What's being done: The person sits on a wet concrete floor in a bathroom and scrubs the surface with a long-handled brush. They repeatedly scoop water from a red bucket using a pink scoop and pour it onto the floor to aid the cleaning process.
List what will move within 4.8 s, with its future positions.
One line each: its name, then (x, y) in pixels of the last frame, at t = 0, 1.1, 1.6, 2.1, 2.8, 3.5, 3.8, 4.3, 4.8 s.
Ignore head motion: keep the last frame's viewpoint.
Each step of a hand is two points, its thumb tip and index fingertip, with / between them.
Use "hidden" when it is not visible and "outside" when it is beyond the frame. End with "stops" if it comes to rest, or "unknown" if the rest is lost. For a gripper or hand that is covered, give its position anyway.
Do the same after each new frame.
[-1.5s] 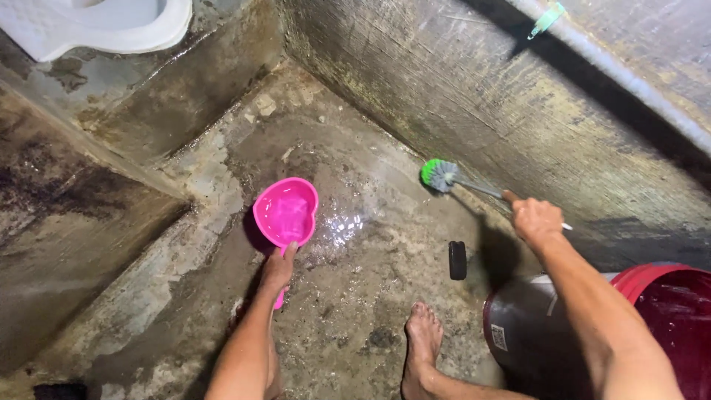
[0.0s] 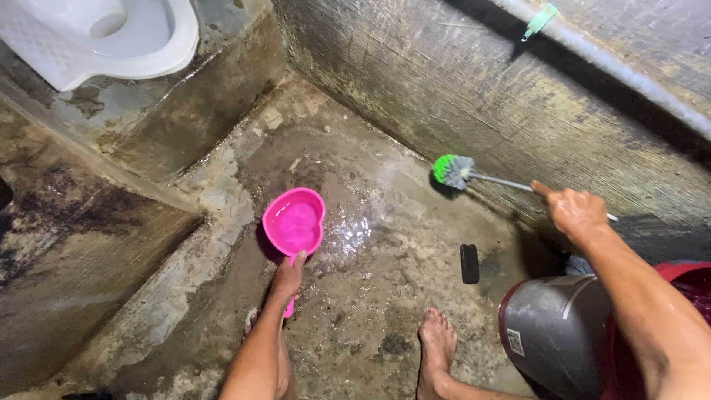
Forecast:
pink heart-shaped water scoop: (294, 226) (295, 227) (294, 228) (294, 227) (295, 227) (295, 227) (302, 220) (321, 167) (324, 172)
long-handled green and grey brush: (498, 181) (425, 130) (516, 192) (461, 148) (446, 143) (435, 140) (514, 186) (469, 148) (541, 193)
left hand: (302, 255)/(298, 264) (301, 255)/(298, 261) (302, 256)/(298, 264) (301, 254)/(299, 262) (303, 254)/(300, 263) (303, 257)/(298, 266) (306, 247)/(309, 263) (320, 191)/(322, 212) (322, 191)/(318, 200)
right hand: (559, 201)/(544, 198) (469, 142)/(453, 137) (576, 208)/(555, 200) (516, 168)/(494, 157) (481, 166)/(475, 156) (465, 162)/(460, 153) (554, 208)/(551, 198) (500, 169)/(496, 161) (582, 213)/(577, 201)

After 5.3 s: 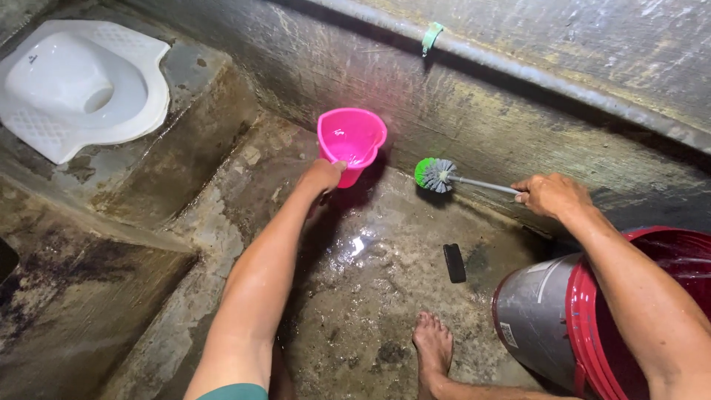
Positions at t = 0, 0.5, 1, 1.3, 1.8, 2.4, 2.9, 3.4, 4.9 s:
pink heart-shaped water scoop: (350, 143) (292, 185) (381, 147) (355, 188) (283, 243) (268, 253) stops
long-handled green and grey brush: (484, 184) (485, 187) (484, 188) (483, 191) (469, 176) (489, 189) (374, 136) (450, 178) (489, 190)
left hand: (345, 160)/(329, 171) (292, 200)/(290, 213) (373, 169)/(358, 174) (353, 206)/(337, 216) (284, 265)/(287, 279) (273, 276)/(274, 285) stops
right hand: (515, 199)/(513, 186) (516, 200)/(512, 188) (514, 206)/(512, 199) (514, 205)/(509, 199) (500, 188)/(501, 185) (529, 198)/(525, 191) (417, 139)/(415, 144) (500, 177)/(496, 189) (527, 204)/(528, 193)

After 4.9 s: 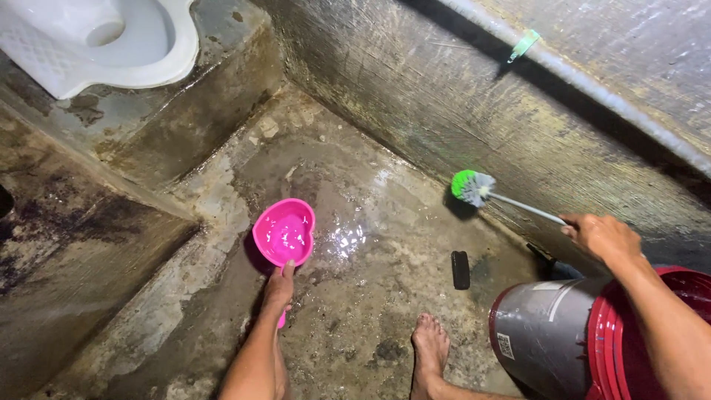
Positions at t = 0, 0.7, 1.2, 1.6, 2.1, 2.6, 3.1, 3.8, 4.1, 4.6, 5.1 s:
long-handled green and grey brush: (524, 207) (437, 153) (385, 117) (437, 147) (514, 202) (448, 165) (400, 136) (509, 200) (462, 180) (385, 135) (461, 180)
left hand: (288, 259)/(285, 266) (290, 260)/(286, 267) (293, 259)/(289, 267) (292, 261)/(288, 269) (290, 246)/(291, 261) (290, 247)/(286, 257) (291, 249)/(287, 257) (289, 243)/(285, 250) (289, 245)/(285, 251) (292, 248)/(287, 255) (294, 248)/(289, 256)
right hand: (564, 227)/(563, 216) (472, 171)/(474, 170) (423, 126)/(423, 132) (472, 167)/(466, 161) (552, 227)/(553, 213) (480, 187)/(474, 178) (438, 153)/(428, 151) (546, 226)/(545, 213) (493, 200)/(491, 189) (418, 147)/(414, 150) (492, 200)/(489, 194)

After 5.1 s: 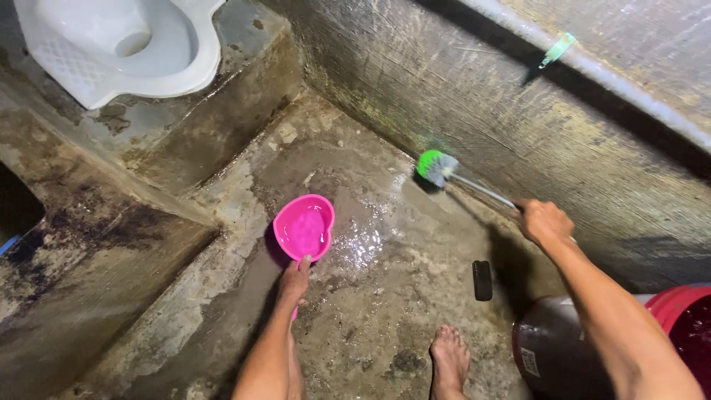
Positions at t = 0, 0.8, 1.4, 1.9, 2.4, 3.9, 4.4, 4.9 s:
long-handled green and grey brush: (484, 190) (442, 170) (443, 166) (530, 222) (483, 196) (502, 208) (425, 154) (439, 158)
right hand: (518, 211)/(514, 205) (473, 187)/(469, 185) (479, 185)/(473, 181) (568, 246)/(565, 234) (516, 214)/(511, 207) (535, 228)/(532, 218) (456, 171)/(449, 166) (485, 175)/(487, 180)

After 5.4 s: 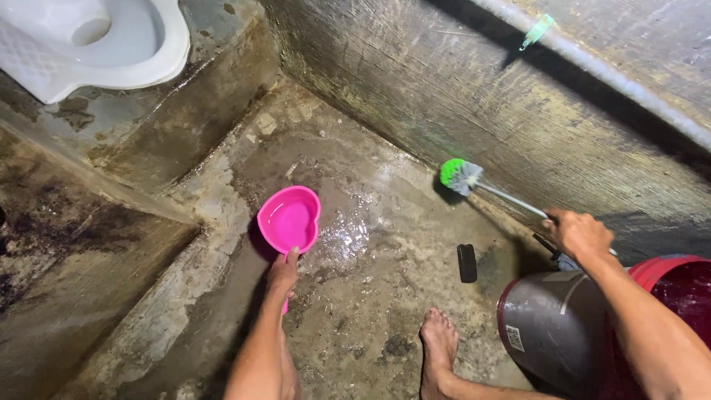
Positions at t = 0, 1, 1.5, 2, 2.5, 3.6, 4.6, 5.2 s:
long-handled green and grey brush: (511, 199) (399, 134) (478, 178) (483, 184) (400, 143) (482, 191) (467, 179) (486, 194)
right hand: (551, 225)/(548, 212) (438, 151)/(432, 151) (508, 199)/(510, 189) (516, 206)/(516, 196) (431, 163)/(430, 162) (511, 211)/(513, 202) (499, 202)/(495, 193) (514, 213)/(516, 205)

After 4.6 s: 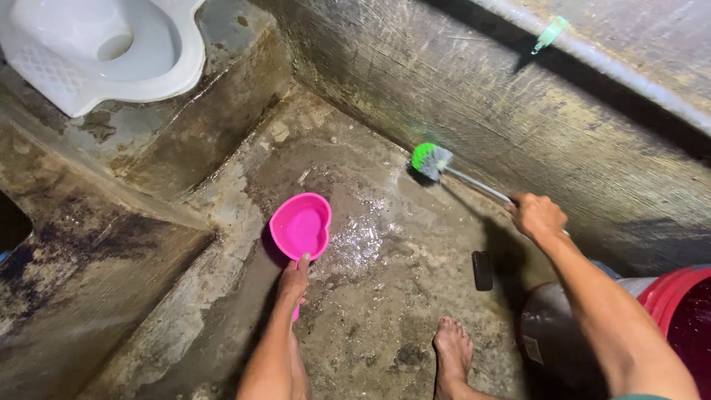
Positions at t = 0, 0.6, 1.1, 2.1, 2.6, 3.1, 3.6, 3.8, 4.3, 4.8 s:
pink heart-shaped water scoop: (301, 230) (301, 229) (302, 228) (301, 229) (301, 229) (299, 232) (306, 222) (315, 198) (389, 126) (388, 120)
long-handled green and grey brush: (479, 184) (499, 200) (411, 149) (516, 206) (411, 150) (483, 186) (530, 212) (529, 213) (510, 199) (473, 175)
left hand: (307, 257)/(303, 263) (305, 253)/(300, 260) (307, 256)/(304, 262) (305, 253)/(302, 262) (307, 257)/(304, 263) (305, 256)/(304, 266) (310, 246)/(311, 258) (319, 223)/(320, 235) (388, 153)/(373, 159) (388, 148)/(371, 153)
right hand: (512, 208)/(509, 200) (529, 220)/(531, 211) (440, 168)/(441, 168) (548, 226)/(552, 216) (443, 165)/(437, 166) (516, 206)/(515, 200) (564, 235)/(564, 224) (563, 236)/(563, 224) (542, 217)/(538, 212) (502, 194)/(500, 193)

